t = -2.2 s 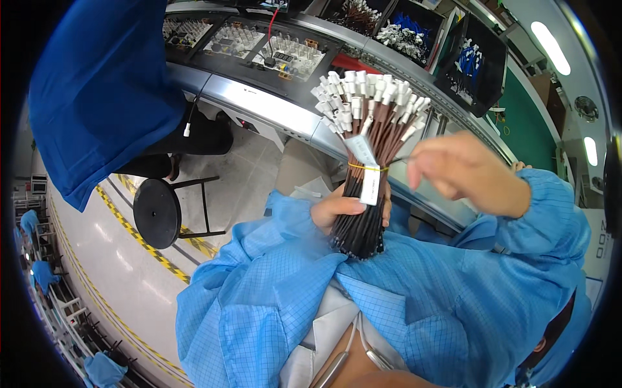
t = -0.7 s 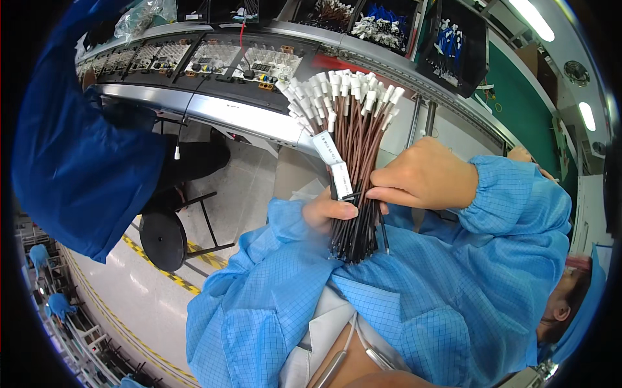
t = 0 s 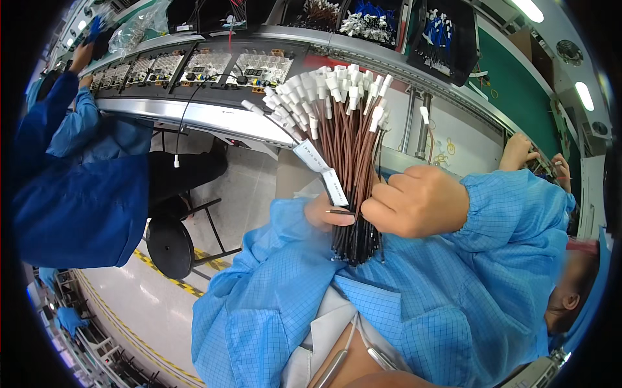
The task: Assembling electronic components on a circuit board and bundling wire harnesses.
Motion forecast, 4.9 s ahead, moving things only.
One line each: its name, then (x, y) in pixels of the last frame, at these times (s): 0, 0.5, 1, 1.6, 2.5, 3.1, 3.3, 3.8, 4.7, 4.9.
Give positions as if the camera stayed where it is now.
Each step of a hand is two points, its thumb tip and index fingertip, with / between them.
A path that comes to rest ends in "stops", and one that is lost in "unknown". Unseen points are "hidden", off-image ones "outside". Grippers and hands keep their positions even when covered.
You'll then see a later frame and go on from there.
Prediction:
bundle of brown wires with white connectors: (348, 160) (348, 163) (356, 158) (356, 154) outside outside outside (317, 11) (312, 8) (322, 12)
single brown wire with white connector: (430, 160) (436, 170) (401, 193) (470, 172) hidden hidden hidden hidden hidden hidden
white paper label: (324, 171) (323, 163) (330, 168) (324, 165) outside hidden hidden hidden outside (543, 59)
left hand: (343, 219)/(375, 186) (348, 213)/(376, 176) (363, 221)/(379, 201) (360, 219)/(379, 188) outside outside (309, 2)/outside (313, 2)/(310, 0) (300, 9)/(294, 8) outside
right hand: (383, 206)/(392, 203) (391, 209)/(397, 212) (401, 210)/(407, 211) (433, 232)/(438, 225) (376, 115)/(330, 94) outside outside (308, 4)/(308, 4) outside (557, 82)/(538, 56)

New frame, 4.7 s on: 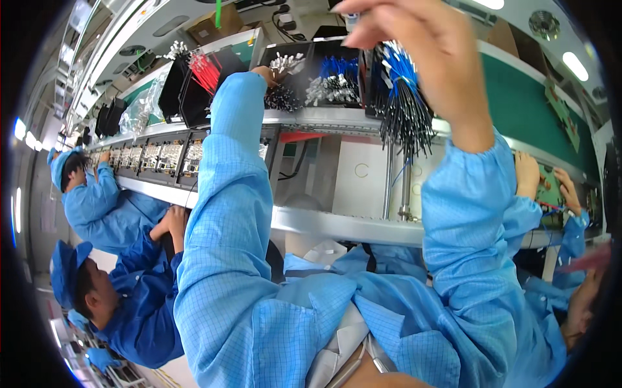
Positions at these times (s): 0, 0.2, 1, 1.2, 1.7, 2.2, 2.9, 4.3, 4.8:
bundle of blue wires with white connectors: (402, 92) (402, 92) (402, 92) (401, 96) (405, 87) (420, 60) (496, 136) (328, 245) (308, 246)
single blue wire with white connector: (400, 173) (400, 173) (400, 173) (400, 173) (400, 173) (414, 152) (328, 102) hidden hidden
single blue wire with white connector: hidden (409, 84) (409, 84) hidden hidden hidden (498, 122) (331, 247) (297, 252)
yellow rubber band: hidden hidden hidden hidden hidden hidden hidden (345, 247) (331, 240)
white paper label: (350, 21) (489, 79) hidden hidden hidden hidden hidden hidden hidden
left hand: (274, 83)/(270, 82) (277, 67)/(275, 69) (367, 72)/(361, 83) (386, 127)/(378, 129) (379, 123)/(376, 121) (412, 153)/(411, 144) (373, 96)/(380, 92) (309, 261)/(334, 204) (313, 230)/(337, 201)
right hand: (401, 16)/(362, 9) (514, 103)/(482, 77) (416, 65)/(418, 59) (389, 88)/(407, 77) (400, 76)/(416, 45) (419, 40)/(426, 13) (516, 125)/(483, 111) (366, 231)/(356, 180) (330, 247)/(328, 200)

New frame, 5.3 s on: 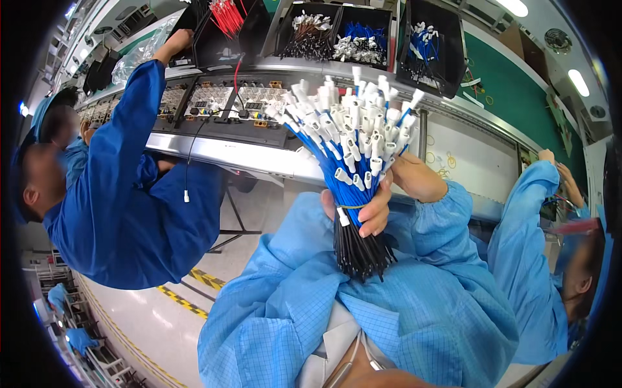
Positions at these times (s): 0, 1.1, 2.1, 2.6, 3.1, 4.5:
bundle of blue wires with white connectors: (354, 184) (330, 186) (362, 160) (359, 170) (391, 181) (384, 171)
single blue wire with white connector: hidden hidden (360, 150) (383, 180) (394, 205) (432, 166)
yellow rubber band: (352, 207) (333, 201) (363, 170) (358, 178) (393, 186) (385, 179)
left hand: (312, 191)/(383, 177) (299, 185)/(367, 173) (375, 178)/(371, 149) (370, 189)/(369, 168) (351, 229)/(397, 222) (365, 236)/(398, 208)
right hand: (392, 146)/(369, 144) (427, 34)/(428, 41) (377, 173)/(388, 172) (416, 198)/(426, 210) (401, 248)/(411, 239) (517, 134)/(517, 169)

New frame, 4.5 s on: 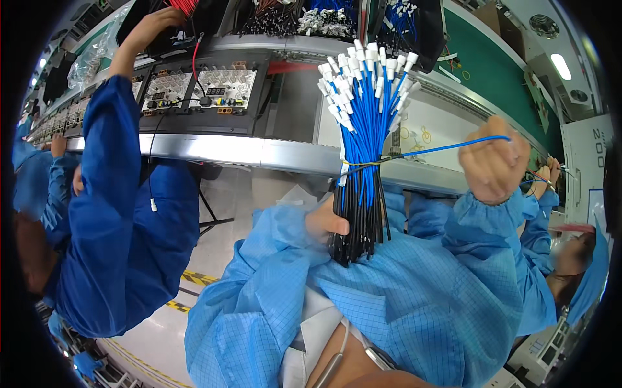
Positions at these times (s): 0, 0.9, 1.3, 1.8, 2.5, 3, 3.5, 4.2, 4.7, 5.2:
bundle of blue wires with white connectors: (363, 155) (357, 154) (354, 155) (347, 144) (377, 144) (360, 145) (362, 146) (369, 149) (376, 152) (399, 126)
single blue wire with white connector: (418, 152) (447, 158) (431, 120) (417, 204) (349, 240) (441, 132) hidden hidden hidden hidden
yellow rubber band: (363, 164) (356, 163) (353, 164) (346, 145) (376, 147) (359, 140) (362, 141) hidden hidden hidden
left hand: (346, 229)/(378, 193) (350, 227)/(377, 189) (349, 226)/(373, 193) (345, 204)/(371, 192) (368, 194)/(390, 191) (359, 195)/(384, 178) (355, 195)/(379, 181) (361, 197)/(385, 184) (367, 214)/(388, 197) (395, 179)/(414, 163)
right hand: (513, 125)/(511, 160) (558, 220)/(544, 221) (481, 188)/(482, 194) (463, 271)/(463, 265) (357, 311)/(364, 290) (466, 213)/(471, 212) (424, 138)/(418, 133) (419, 141)/(410, 135) (435, 144)/(431, 151) (422, 162)/(422, 132)

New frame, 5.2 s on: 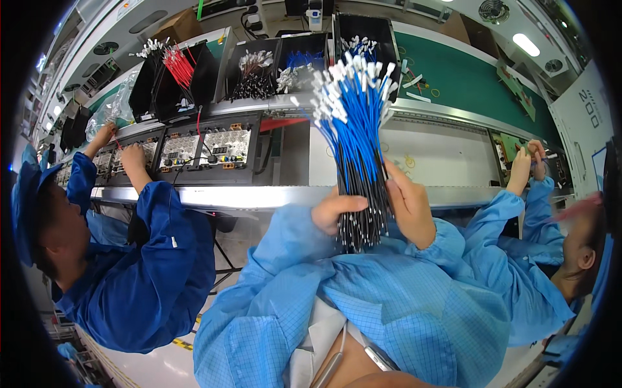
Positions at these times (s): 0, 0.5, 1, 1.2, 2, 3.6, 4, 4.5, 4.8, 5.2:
bundle of blue wires with white connectors: (360, 155) (364, 44) (364, 59) (358, 59) stops
left hand: (362, 199)/(384, 185) (384, 49)/(389, 56) (371, 48)/(366, 45) (358, 47)/(350, 35) (367, 127)/(369, 117) (242, 233)/(231, 227) (267, 240)/(267, 239) (269, 211)/(267, 206) (257, 195)/(258, 193) (268, 185)/(269, 185)
right hand: (389, 181)/(383, 156) (393, 48)/(385, 46) (391, 70)/(387, 60) (371, 49)/(366, 39) (354, 74)/(345, 62) (316, 157)/(307, 158) (268, 56)/(259, 49) (242, 32)/(241, 26) (412, 1)/outside (441, 72)/(440, 63)

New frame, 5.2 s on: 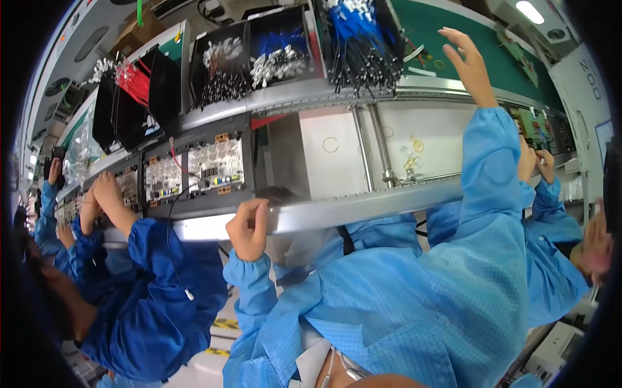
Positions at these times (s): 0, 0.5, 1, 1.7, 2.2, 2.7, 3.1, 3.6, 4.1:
left hand: (262, 205)/(263, 205) (252, 210)/(254, 229) (246, 219)/(249, 212) (289, 219)/(292, 206) (183, 280)/(179, 272) (157, 264)/(149, 250) (139, 260)/(131, 241) (122, 267)/(121, 248) (123, 271)/(121, 259)
right hand: (450, 46)/(447, 34) (456, 104)/(445, 108) (535, 156)/(509, 135) (445, 121)/(435, 101) (378, 136)/(363, 114) (410, 141)/(395, 125) (476, 148)/(464, 134) (487, 160)/(471, 156) (498, 156)/(477, 151)

